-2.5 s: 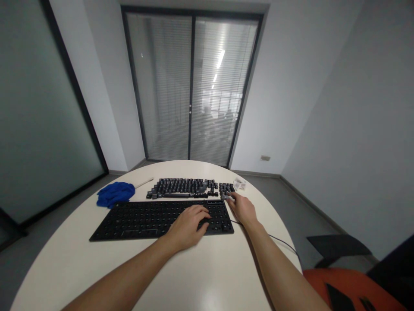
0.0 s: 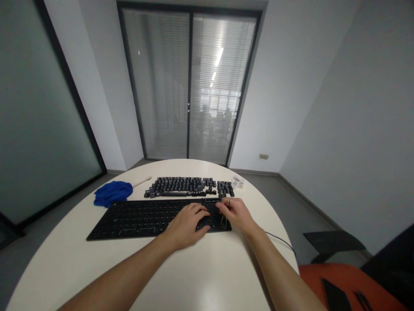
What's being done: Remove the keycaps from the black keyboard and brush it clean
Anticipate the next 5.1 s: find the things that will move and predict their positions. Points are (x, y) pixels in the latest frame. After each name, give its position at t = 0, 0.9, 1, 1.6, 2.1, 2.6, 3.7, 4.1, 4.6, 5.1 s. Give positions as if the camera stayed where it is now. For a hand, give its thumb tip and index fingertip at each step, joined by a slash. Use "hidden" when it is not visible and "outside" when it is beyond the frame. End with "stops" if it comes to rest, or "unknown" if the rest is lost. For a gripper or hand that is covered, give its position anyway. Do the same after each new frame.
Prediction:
black keycap: hidden hidden hidden hidden hidden hidden (223, 218) (209, 212) (205, 208) (203, 205)
left hand: (208, 228)/(211, 216) (207, 228)/(211, 216) (207, 228)/(211, 216) (208, 227)/(211, 216) (208, 227)/(211, 216) (208, 228)/(211, 216) (208, 227)/(211, 216) (208, 222)/(209, 211) (206, 214)/(207, 209) (205, 209)/(204, 204)
right hand: (216, 203)/(222, 214) (214, 208)/(222, 216) (215, 207)/(222, 215) (212, 213)/(219, 216) (217, 222)/(219, 218) (219, 224)/(220, 221) (221, 213)/(224, 211) (210, 207)/(213, 205) (209, 206)/(208, 205) (212, 204)/(206, 199)

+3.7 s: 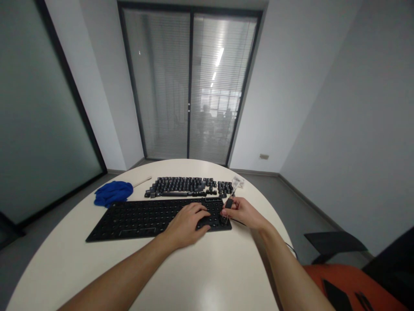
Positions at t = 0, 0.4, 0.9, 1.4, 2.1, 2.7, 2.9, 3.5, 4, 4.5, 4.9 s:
wire keycap puller with black handle: (229, 203) (223, 203) (222, 205) (221, 203) (219, 203) (220, 204) (223, 201) (217, 214) (223, 209) (235, 200) (235, 201)
black keycap: (224, 219) (210, 212) (206, 208) (203, 205) (204, 205) (204, 208) (202, 207) (205, 208) (212, 201) (230, 194) (230, 195)
left hand: (208, 228)/(212, 216) (209, 222)/(210, 211) (206, 214)/(208, 209) (205, 209)/(204, 204) (204, 210)/(203, 204) (204, 212)/(207, 209) (204, 211)/(205, 207) (207, 211)/(203, 210) (205, 209)/(205, 210) (205, 221)/(208, 220) (205, 221)/(208, 222)
right hand: (222, 213)/(225, 211) (211, 207)/(214, 205) (210, 207)/(208, 205) (213, 204)/(207, 199) (211, 205)/(207, 202) (210, 203)/(207, 202) (214, 199)/(210, 201) (207, 212)/(204, 207) (215, 203)/(211, 199) (231, 196)/(230, 192) (231, 197)/(229, 193)

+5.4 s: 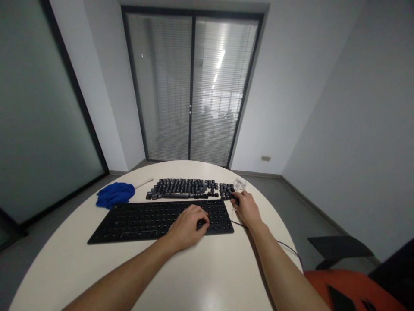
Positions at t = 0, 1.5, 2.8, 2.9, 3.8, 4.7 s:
black keyboard: (162, 221) (180, 226) stops
wire keycap puller with black handle: (237, 203) (241, 203) (252, 199) hidden hidden (244, 201)
left hand: (206, 224)/(209, 226) (218, 249)/(227, 238) (212, 242)/(224, 233) (212, 242)/(224, 233) (216, 242)/(224, 227) (197, 223)/(200, 220)
right hand: (234, 199)/(232, 193) (234, 197)/(231, 195) (244, 198)/(246, 193) (243, 199)/(244, 195) (230, 197)/(227, 194) (209, 212)/(202, 205)

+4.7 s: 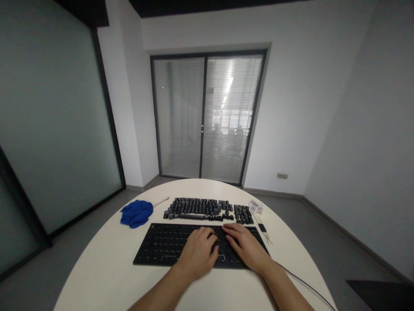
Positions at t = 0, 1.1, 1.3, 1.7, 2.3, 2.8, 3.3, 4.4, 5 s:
black keyboard: (201, 245) (204, 242) (204, 242) (204, 242) (204, 242) (204, 242) (204, 242) (217, 248) (217, 252)
white toothbrush: (157, 204) (157, 204) (157, 204) (157, 204) (159, 203) (168, 187) (193, 236) (259, 212) (256, 220)
left hand: (217, 247)/(219, 243) (209, 231)/(212, 231) (192, 213)/(194, 209) (167, 198)/(169, 192) (158, 203)/(160, 204) (169, 186)/(169, 185) (196, 225)/(193, 227) (203, 249)/(199, 228) (201, 255)/(202, 233)
right hand: (228, 235)/(220, 228) (222, 230)/(222, 233) (223, 229)/(223, 233) (223, 229)/(222, 231) (223, 227)/(221, 229) (220, 229)/(220, 229) (214, 249)/(208, 234) (255, 216)/(258, 224) (252, 218)/(257, 226)

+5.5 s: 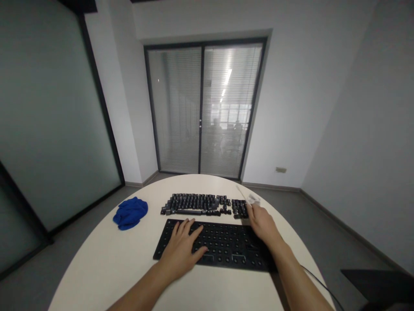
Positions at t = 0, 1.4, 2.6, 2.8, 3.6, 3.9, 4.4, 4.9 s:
white toothbrush: (250, 206) (191, 224) (189, 219) (189, 219) (192, 217) (189, 221) (187, 225) (187, 231)
left hand: (205, 248)/(204, 227) (170, 215)/(172, 218) stops
right hand: (247, 206)/(248, 213) (195, 224)/(188, 222) (197, 227)/(186, 218) (197, 227)/(186, 218) (198, 224)/(188, 218) (196, 226)/(185, 219) (194, 229)/(183, 223) (195, 234)/(185, 229)

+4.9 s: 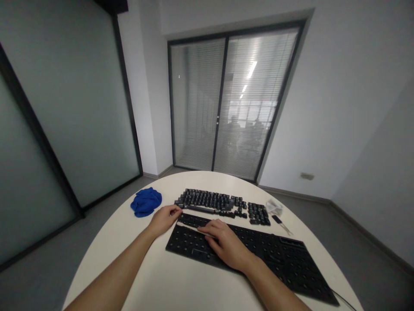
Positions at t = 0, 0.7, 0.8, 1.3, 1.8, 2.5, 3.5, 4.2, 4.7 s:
white toothbrush: (199, 231) (203, 226) (200, 231) (200, 235) (201, 233) (200, 236) (203, 227) (205, 223) (202, 228)
right hand: (207, 235)/(197, 228) (210, 232)/(200, 225) (209, 236)/(197, 230) (208, 241)/(196, 233) (209, 238)/(199, 232) (208, 240)/(198, 236) (210, 233)/(197, 223) (212, 230)/(201, 220) (210, 235)/(197, 224)

